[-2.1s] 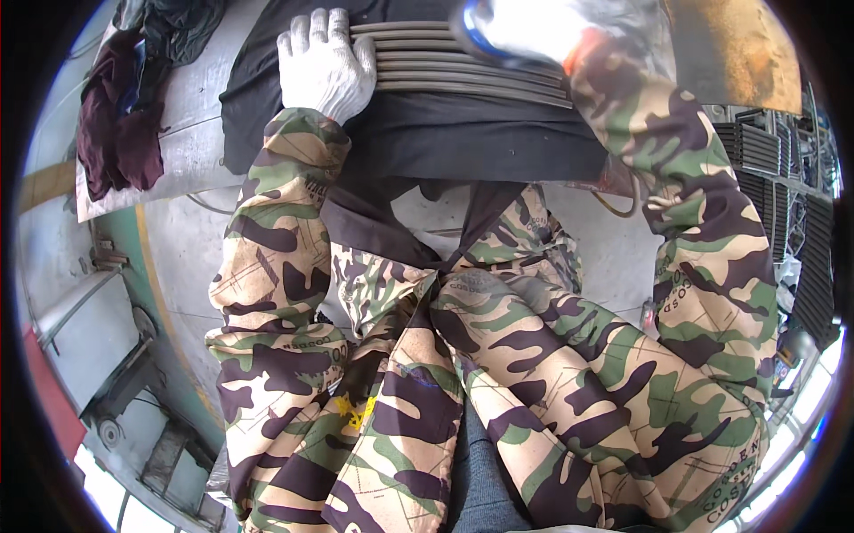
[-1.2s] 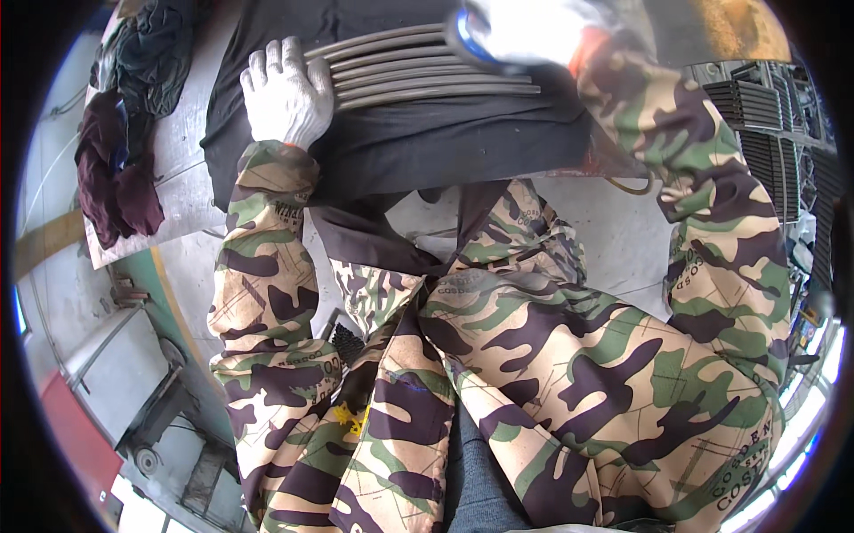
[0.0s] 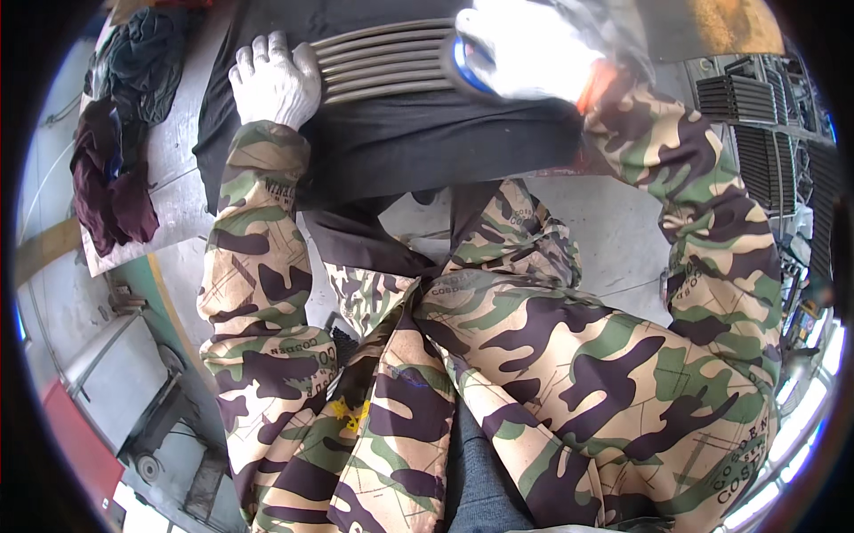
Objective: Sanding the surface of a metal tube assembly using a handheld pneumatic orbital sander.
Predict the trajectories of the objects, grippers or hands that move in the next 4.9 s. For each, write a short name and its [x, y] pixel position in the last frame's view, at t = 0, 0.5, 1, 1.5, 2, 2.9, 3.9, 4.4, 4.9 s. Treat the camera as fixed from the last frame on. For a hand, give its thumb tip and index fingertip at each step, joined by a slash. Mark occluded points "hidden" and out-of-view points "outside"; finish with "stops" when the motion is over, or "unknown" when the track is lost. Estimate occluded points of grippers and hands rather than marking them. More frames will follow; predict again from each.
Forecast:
blue pneumatic orbital sander: [472, 61] [459, 36] [421, 53] [381, 39] [389, 30] [396, 43] [455, 46] [400, 42] [381, 42]
bunch of grey metal tubes: [387, 60] [393, 66] [378, 73] [382, 77] [380, 78] [380, 76] [384, 81] [383, 88] [387, 89]
left hand: [300, 48]/[283, 38] [313, 61]/[290, 43] [309, 63]/[286, 42] [317, 66]/[294, 43] [317, 68]/[292, 42] [313, 58]/[290, 39] [315, 66]/[291, 46] [310, 78]/[289, 57] [318, 77]/[297, 53]
right hand: [473, 46]/[484, 32] [458, 13]/outside [418, 35]/[409, 15] [371, 19]/[380, 4] [377, 9]/outside [388, 17]/[397, 4] [452, 23]/[464, 9] [392, 16]/[399, 5] [369, 14]/[372, 4]

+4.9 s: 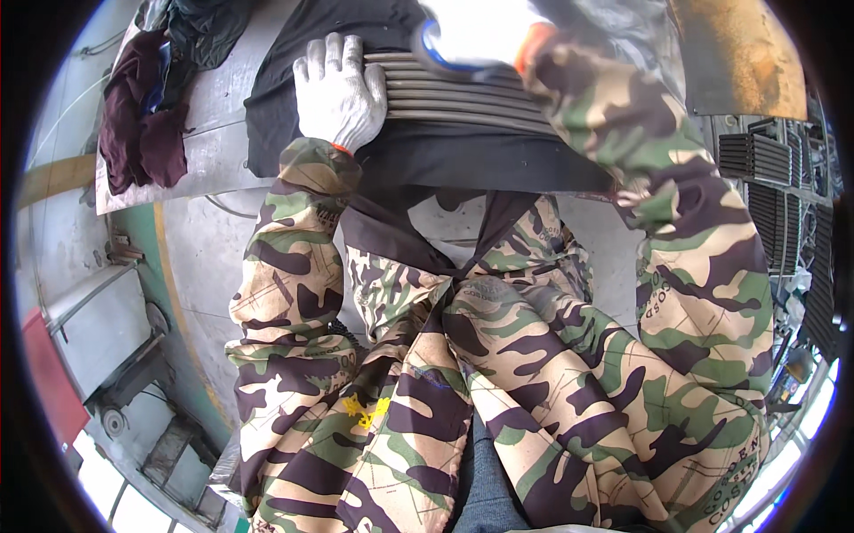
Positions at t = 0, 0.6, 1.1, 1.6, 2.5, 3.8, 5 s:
blue pneumatic orbital sander: [443, 45] [443, 57] [477, 58] [443, 67] [459, 61] [433, 81] [515, 108]
bunch of grey metal tubes: [435, 91] [433, 94] [437, 92] [434, 97] [431, 87] [414, 79] [433, 79]
left hand: [372, 65]/[354, 38] [374, 64]/[356, 35] [375, 60]/[357, 35] [377, 65]/[356, 36] [383, 54]/[366, 25] [376, 39]/[360, 21] [373, 39]/[366, 24]
right hand: [438, 17]/[441, 7] [443, 31]/[451, 19] [477, 35]/[487, 20] [445, 41]/[450, 30] [462, 39]/[470, 26] [432, 54]/[441, 40] [520, 90]/[519, 70]

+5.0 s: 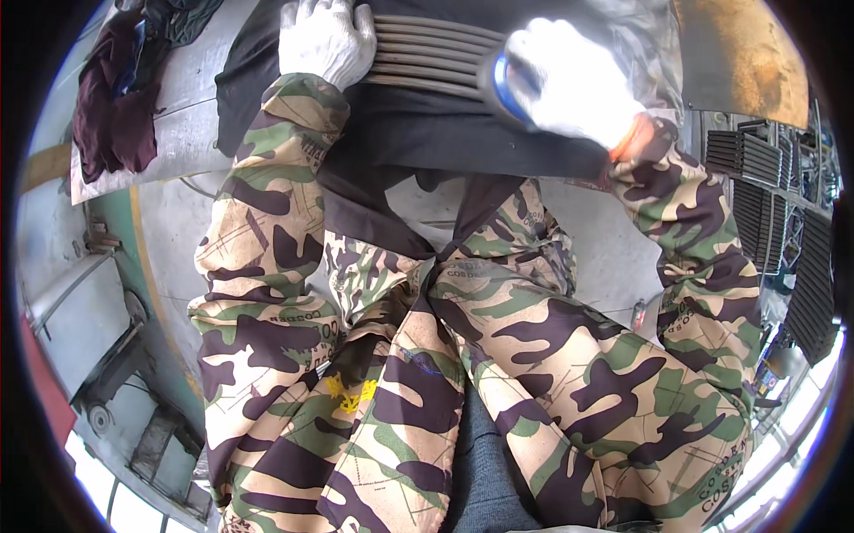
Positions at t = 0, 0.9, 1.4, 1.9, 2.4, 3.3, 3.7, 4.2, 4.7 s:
blue pneumatic orbital sander: [510, 85] [595, 74] [629, 100] [662, 85] stops
bunch of grey metal tubes: [422, 53] [431, 58] [399, 52] [416, 43] [434, 44] [421, 30] [418, 31] [409, 35] [410, 35]
left hand: [360, 9]/outside [406, 52]/[387, 6] [491, 96]/[491, 24] [386, 47]/outside [329, 88]/[306, 19] [350, 23]/outside [329, 80]/[310, 9] [336, 77]/[301, 6] [334, 78]/[297, 13]
right hand: [516, 67]/[516, 47] [593, 60]/[600, 49] [629, 90]/[634, 72] [588, 96]/[594, 71] [554, 88]/[551, 69] [494, 25]/outside [505, 24]/outside [496, 32]/outside [500, 44]/outside

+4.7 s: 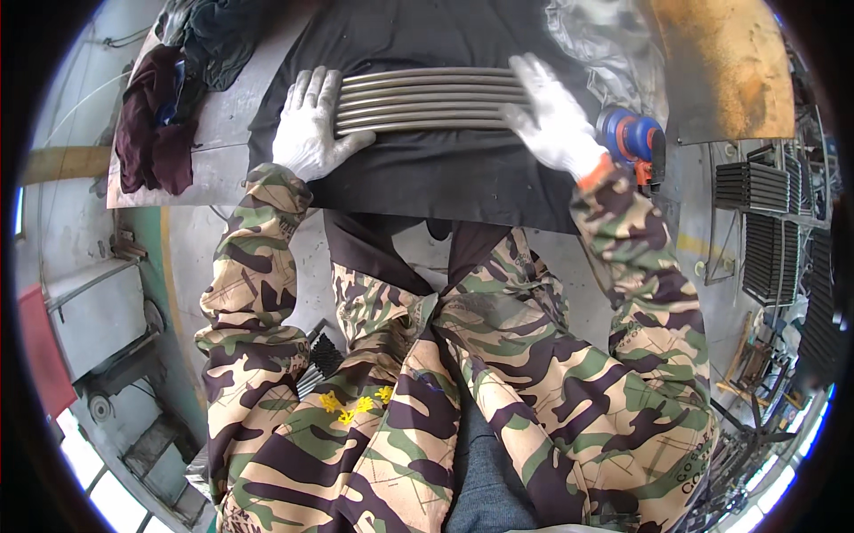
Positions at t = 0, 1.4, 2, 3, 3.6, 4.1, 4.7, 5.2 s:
blue pneumatic orbital sander: [631, 137] [521, 102] [505, 107] [458, 90] [440, 100] [423, 94] [429, 87] [441, 88]
bunch of grey metal tubes: [427, 100] [434, 103] [427, 105] [415, 103] [411, 107] [405, 109] [408, 106] [415, 97]
left hand: [361, 132]/[332, 69] [375, 98]/[361, 67] [379, 92]/[363, 67] [380, 90]/[370, 57] [387, 97]/[376, 63] [379, 96]/[361, 61] [382, 95]/[365, 60] [383, 76]/[367, 47]
right hand: [501, 111]/[517, 60] [516, 81]/[522, 64] [504, 87]/[511, 68] [452, 67]/[458, 51] [435, 69]/[448, 58] [417, 70]/[429, 57] [423, 62]/[436, 50] [438, 64]/[450, 51]

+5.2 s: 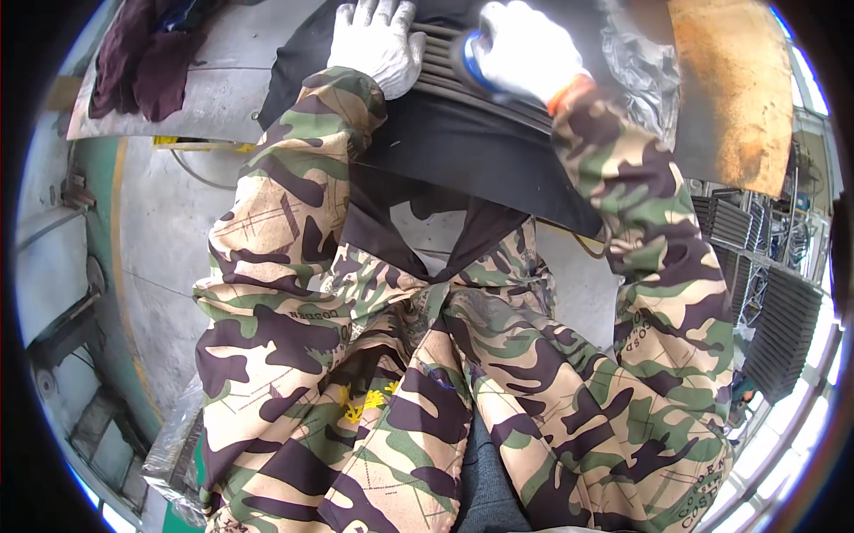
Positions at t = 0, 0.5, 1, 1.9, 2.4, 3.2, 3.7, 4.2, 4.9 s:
blue pneumatic orbital sander: [480, 60] [476, 73] [495, 54] [463, 50] [467, 52] [498, 82] [518, 88] [512, 65] [480, 59]
bunch of grey metal tubes: [444, 64] [441, 59] [456, 60] [436, 53] [436, 43] [455, 64] [464, 72] [461, 72] [450, 78]
left hand: [416, 34]/[408, 0] [413, 28]/outside [427, 17]/outside [419, 10]/outside outside [434, 19]/[429, 7] [421, 28]/[422, 16] [421, 35]/[424, 5] [413, 41]/[415, 5]
right hand: [486, 35]/[500, 26] [481, 52]/[485, 34] [500, 32]/[507, 23] [469, 24]/[479, 18] [473, 25]/[483, 17] [508, 62]/[519, 53] [525, 72]/[528, 52] [523, 44]/[532, 37] [493, 33]/[497, 25]

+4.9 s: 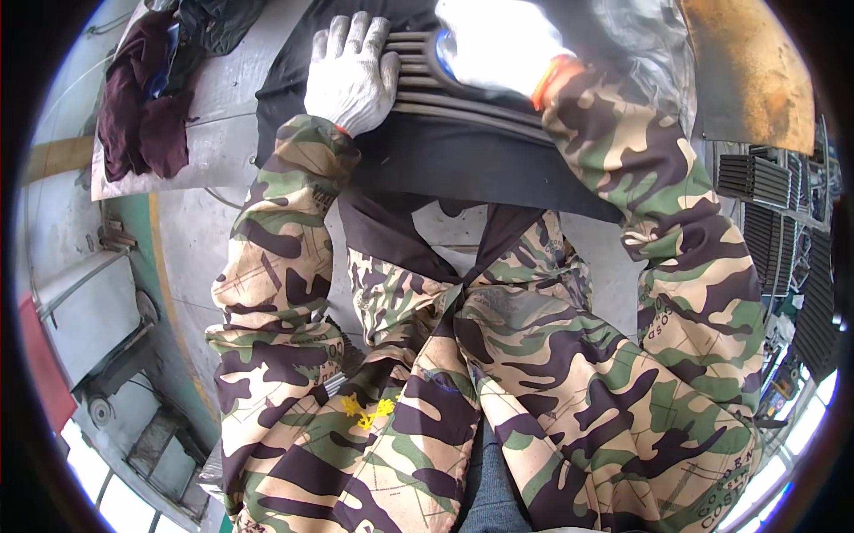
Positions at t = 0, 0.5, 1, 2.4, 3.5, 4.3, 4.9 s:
blue pneumatic orbital sander: [452, 57] [450, 36] [445, 48] [441, 62] [442, 57] [524, 62] [446, 57]
left hand: [388, 54]/[380, 19] [388, 50]/[376, 17] [392, 74]/[380, 35] [389, 67]/[380, 32] [386, 58]/[372, 29] [383, 58]/[369, 28] [380, 67]/[373, 38]
right hand: [456, 28]/[461, 18] [449, 7]/outside [446, 18]/[454, 8] [440, 35]/[449, 22] [440, 26]/[449, 17] [527, 37]/[539, 29] [450, 28]/[450, 18]

